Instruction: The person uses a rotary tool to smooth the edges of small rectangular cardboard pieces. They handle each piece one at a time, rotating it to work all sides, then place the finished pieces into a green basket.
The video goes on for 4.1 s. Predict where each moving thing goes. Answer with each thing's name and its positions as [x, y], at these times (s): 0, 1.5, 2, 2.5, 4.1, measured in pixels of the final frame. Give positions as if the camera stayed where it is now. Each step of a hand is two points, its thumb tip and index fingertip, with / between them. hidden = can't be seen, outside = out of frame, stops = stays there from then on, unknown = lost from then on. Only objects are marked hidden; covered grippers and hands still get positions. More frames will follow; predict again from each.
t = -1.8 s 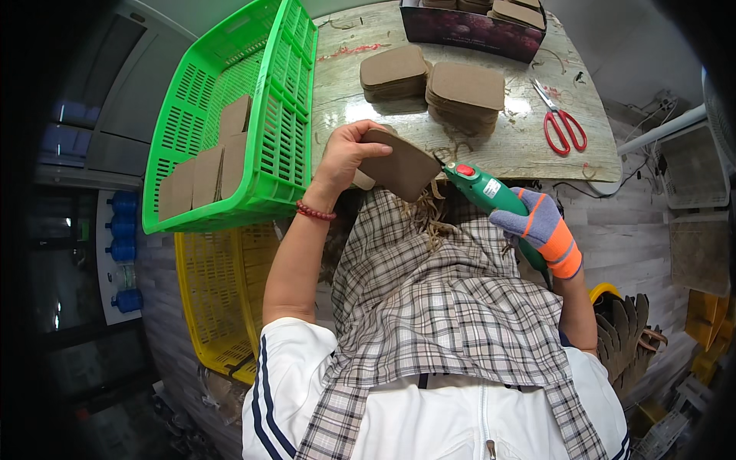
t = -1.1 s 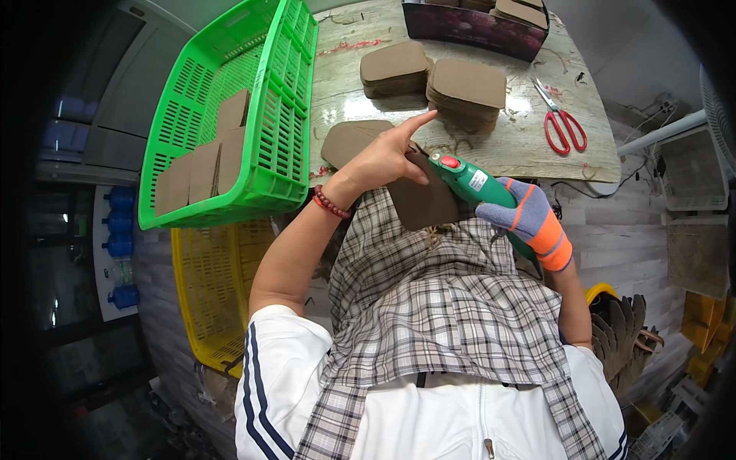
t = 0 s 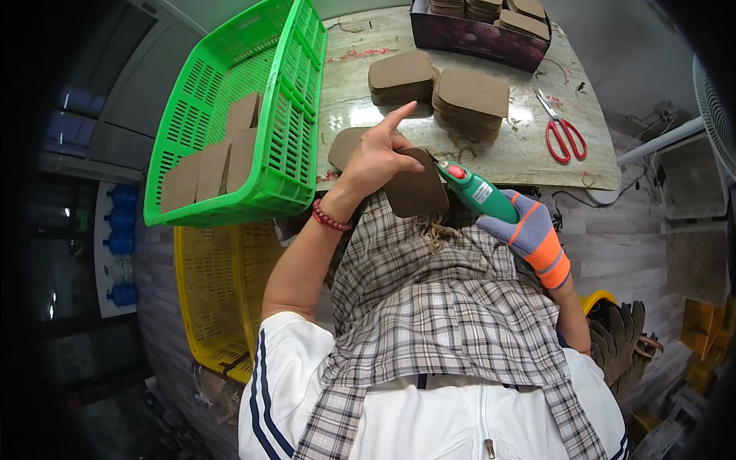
green electric cutter: [485, 198] [498, 187] [492, 182] [506, 168] [517, 181]
brown rounded cardboard piece: [414, 183] [416, 128] [425, 143] [427, 146] [367, 143]
left hand: [418, 170]/[414, 107] [422, 141]/[413, 126] [433, 153]/[425, 137] [435, 159]/[425, 139] [377, 84]/[370, 60]
right hand: [480, 224]/[488, 201] [489, 211]/[499, 197] [482, 207]/[495, 192] [496, 194]/[502, 184] [512, 201]/[517, 194]

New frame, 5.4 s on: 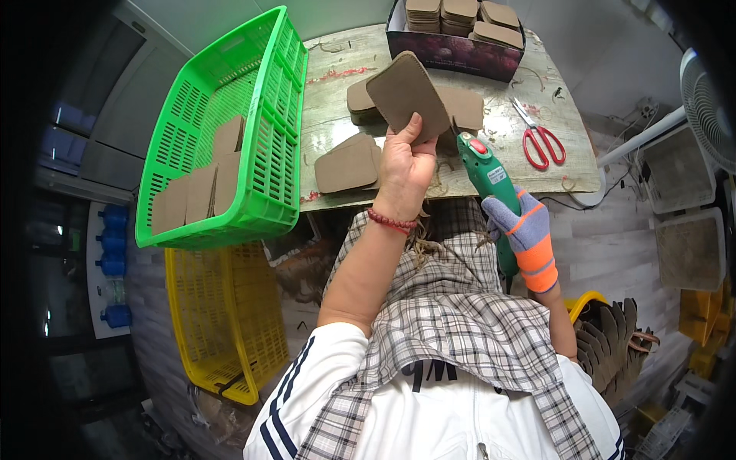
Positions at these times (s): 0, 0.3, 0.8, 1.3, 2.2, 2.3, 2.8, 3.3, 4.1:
green electric cutter: [492, 181] [499, 176] [509, 172] [497, 192] [482, 207] [480, 209] [474, 210] [485, 196] [477, 184]
brown rounded cardboard piece: [408, 99] [428, 116] [438, 136] [417, 154] [391, 175] [392, 177] [404, 206] [382, 163] [376, 166]
left hand: [414, 115]/[404, 102] [434, 134]/[424, 118] [429, 157]/[424, 138] [401, 166]/[408, 145] [380, 160]/[376, 147] [383, 162]/[381, 149] [407, 194]/[415, 177] [368, 158]/[368, 146] [357, 167]/[353, 153]
right hand: [484, 203]/[490, 202] [491, 198]/[496, 198] [504, 195]/[508, 195] [498, 217]/[499, 206] [482, 227]/[483, 219] [480, 230]/[481, 219] [473, 232]/[474, 218] [481, 217]/[484, 210] [473, 205]/[479, 202]

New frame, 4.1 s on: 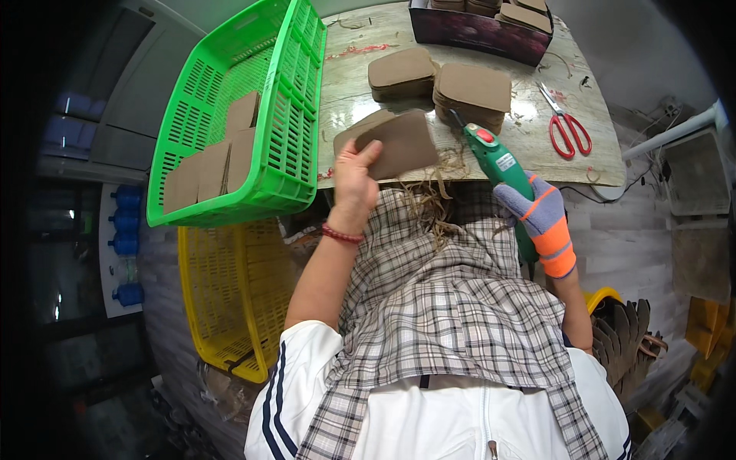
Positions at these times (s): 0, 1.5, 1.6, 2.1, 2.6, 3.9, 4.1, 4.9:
green electric cutter: [503, 168] [501, 175] [503, 169] [513, 163] [535, 156] [498, 195] [493, 197] [497, 181]
brown rounded cardboard piece: [398, 144] [364, 136] [364, 136] [364, 136] [364, 136] hidden hidden hidden
brown rounded cardboard piece: [401, 67] [383, 58] [388, 66] [432, 79] [457, 111] [401, 157] [409, 168] [363, 138]
left hand: [376, 144]/[373, 130] [377, 72]/[374, 63] [385, 80]/[381, 72] [436, 100]/[426, 84] [444, 131]/[439, 111] [394, 138]/[392, 123] [408, 149]/[405, 135] [349, 133]/[344, 113]
right hand: [498, 190]/[503, 186] [496, 198]/[504, 189] [496, 193]/[504, 186] [504, 186]/[510, 182] [527, 181]/[531, 178] [499, 218]/[501, 207] [494, 221]/[496, 207] [495, 206]/[498, 195]

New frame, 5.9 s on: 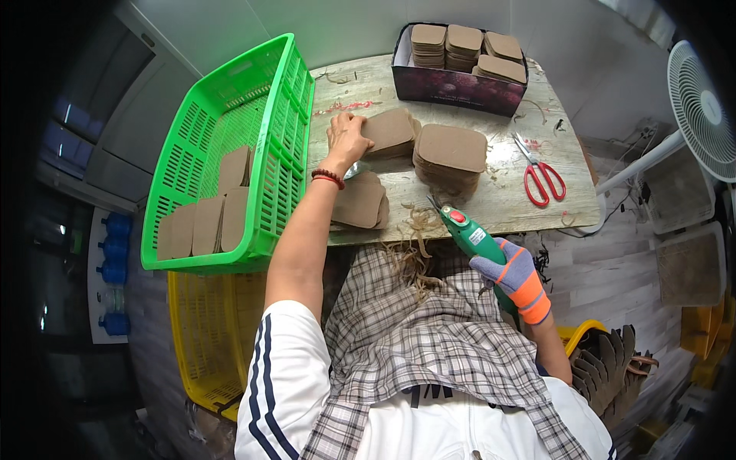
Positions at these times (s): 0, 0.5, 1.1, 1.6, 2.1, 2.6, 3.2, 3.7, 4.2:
green electric cutter: [477, 242] [478, 237] [485, 223] [489, 226] [504, 220] [492, 245] [484, 243] [474, 254] [469, 254]
brown rounded cardboard piece: [386, 130] [384, 132] [383, 176] [412, 199] [435, 217] [420, 233] [393, 241] [395, 249] [406, 267]
left hand: [371, 143]/[364, 119] [371, 138]/[359, 120] [398, 164]/[383, 145] [422, 183]/[410, 164] [430, 209]/[426, 189] [402, 222]/[411, 201] [383, 215]/[377, 203] [388, 213]/[385, 198] [408, 243]/[412, 223]
right hand: [473, 263]/[478, 251] [475, 259]/[480, 250] [480, 246]/[486, 243] [483, 249]/[489, 248] [498, 244]/[502, 242] [492, 269]/[495, 256] [486, 267]/[487, 259] [475, 278]/[478, 267] [466, 277]/[468, 259]

